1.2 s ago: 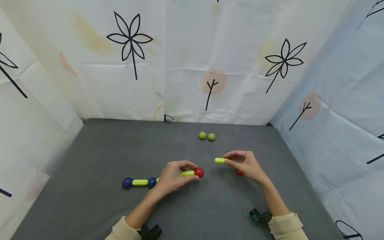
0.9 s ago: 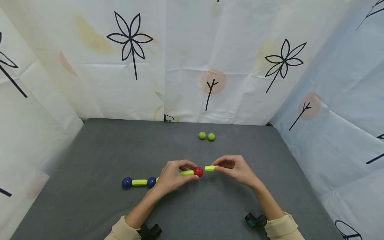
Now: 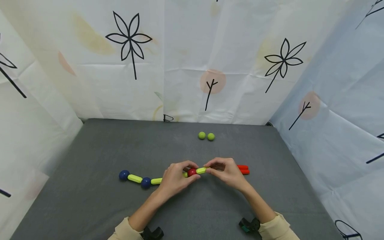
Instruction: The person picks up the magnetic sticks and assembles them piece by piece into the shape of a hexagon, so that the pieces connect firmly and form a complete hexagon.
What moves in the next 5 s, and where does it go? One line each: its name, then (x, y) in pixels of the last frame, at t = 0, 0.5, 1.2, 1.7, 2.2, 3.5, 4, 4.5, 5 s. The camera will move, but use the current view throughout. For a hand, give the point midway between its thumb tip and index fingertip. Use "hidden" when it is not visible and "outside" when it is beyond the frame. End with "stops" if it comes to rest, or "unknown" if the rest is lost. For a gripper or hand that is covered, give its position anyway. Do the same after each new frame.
green magnetic ball: (202, 135) (202, 135) (201, 136) (202, 143) (209, 149) (214, 167) stops
left hand: (198, 173) (197, 173) (197, 174) (197, 174) (197, 174) (199, 170) (195, 168) (165, 173) (154, 179)
right hand: (205, 171) (204, 159) (200, 135) (200, 143) (206, 150) (212, 169) stops

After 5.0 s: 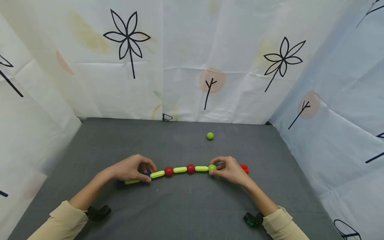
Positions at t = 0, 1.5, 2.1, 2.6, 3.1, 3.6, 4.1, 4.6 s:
magnetic chain of yellow sticks with blue and red balls: (158, 174) (167, 175) (169, 175) (170, 178) stops
red magnetic stick: (244, 167) (244, 167) (244, 167) (244, 167) (244, 167) (244, 167) (241, 166) (228, 162)
left hand: (152, 178) (164, 197) (183, 206) (193, 169) (207, 166) (208, 166) stops
right hand: (210, 170) (208, 167) (208, 166) (210, 165) (227, 160) (238, 164) (241, 166) (229, 164)

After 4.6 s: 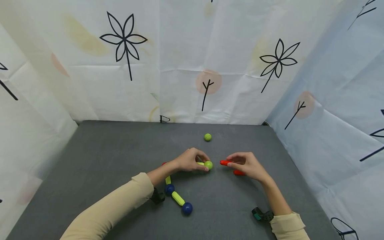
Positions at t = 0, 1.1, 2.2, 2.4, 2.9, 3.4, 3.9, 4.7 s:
green magnetic ball: (208, 165) (205, 162) (205, 161) stops
green magnetic ball: (208, 137) (208, 137) (208, 136) (208, 136) (214, 133) (225, 149) (226, 163) (224, 168)
red magnetic stick: (226, 163) (215, 164) (216, 163) (216, 163) (215, 161) (215, 161) (215, 162) (215, 165)
right hand: (227, 164) (216, 164) (208, 135) (207, 136) (212, 135) (224, 150) (224, 165) (222, 171)

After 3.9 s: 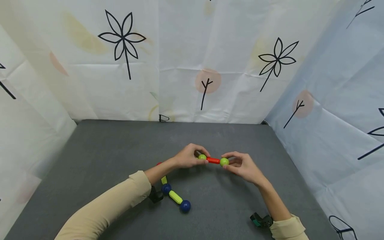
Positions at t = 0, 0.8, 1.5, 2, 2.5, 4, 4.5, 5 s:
magnetic chain of yellow sticks with blue and red balls: (164, 180) (164, 180) (159, 167) (158, 167) (158, 167) (157, 168) stops
green magnetic ball: (224, 162) (222, 167) (221, 167) (220, 168) (220, 169) (219, 168) (217, 170) (213, 175)
red magnetic stick: (214, 161) (213, 164) (211, 164) (211, 165) (210, 165) (210, 165) (207, 166) (205, 169)
red magnetic stick: (238, 171) (238, 171) hidden hidden (239, 171) (224, 179) (221, 182) (214, 190)
left hand: (208, 161) (209, 159) (219, 169) (219, 170) (218, 170) (217, 169) (207, 166) (195, 196)
right hand: (223, 164) (221, 169) (223, 170) (231, 168) (238, 171) (222, 172) (217, 175) (210, 180)

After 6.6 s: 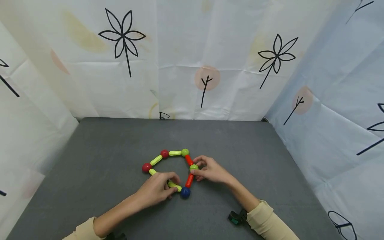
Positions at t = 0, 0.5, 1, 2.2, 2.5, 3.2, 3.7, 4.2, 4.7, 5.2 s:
magnetic chain of yellow sticks with blue and red balls: (147, 168) (150, 168) (159, 163) (167, 160) (166, 162) (167, 163) (162, 170) (162, 173) (164, 170) (162, 166)
yellow magnetic stick: (175, 153) (177, 153) (181, 150) stops
green magnetic ball: (185, 153) (186, 152) (191, 151) (194, 148) (195, 149) (194, 149) stops
green magnetic ball: (194, 169) (195, 170) (199, 169) (203, 166) (204, 166) hidden hidden (203, 167) stops
red magnetic stick: (189, 160) (191, 161) (194, 158) (197, 155) stops
red magnetic stick: (190, 181) (192, 182) (195, 179) (200, 176) stops
left hand: (177, 188) (157, 163) (167, 159) (176, 153) (175, 156) (180, 183) (174, 170) (176, 153) (175, 148) (173, 150)
right hand: (191, 168) (192, 168) (190, 155) (193, 152) (195, 155) (198, 159) (198, 160) (196, 156) (198, 156) (196, 153)

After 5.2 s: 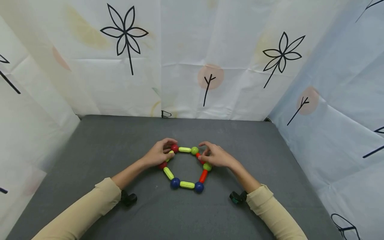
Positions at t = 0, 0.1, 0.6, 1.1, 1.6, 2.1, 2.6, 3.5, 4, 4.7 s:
magnetic chain of yellow sticks with blue and red balls: (163, 165) (164, 165) (169, 169) (170, 168) (171, 168) (169, 164) (167, 162) (169, 161) (169, 164) (173, 168)
green magnetic ball: (194, 151) (196, 151) (198, 149) (199, 148) stops
left hand: (175, 149) (176, 149) (178, 151) (179, 152) (178, 160) (177, 161) (169, 157) (181, 146) (180, 148) (179, 160)
right hand: (198, 153) (196, 152) (197, 151) (199, 149) (205, 158) (204, 158) (204, 159) (200, 150) (200, 151) (205, 157)

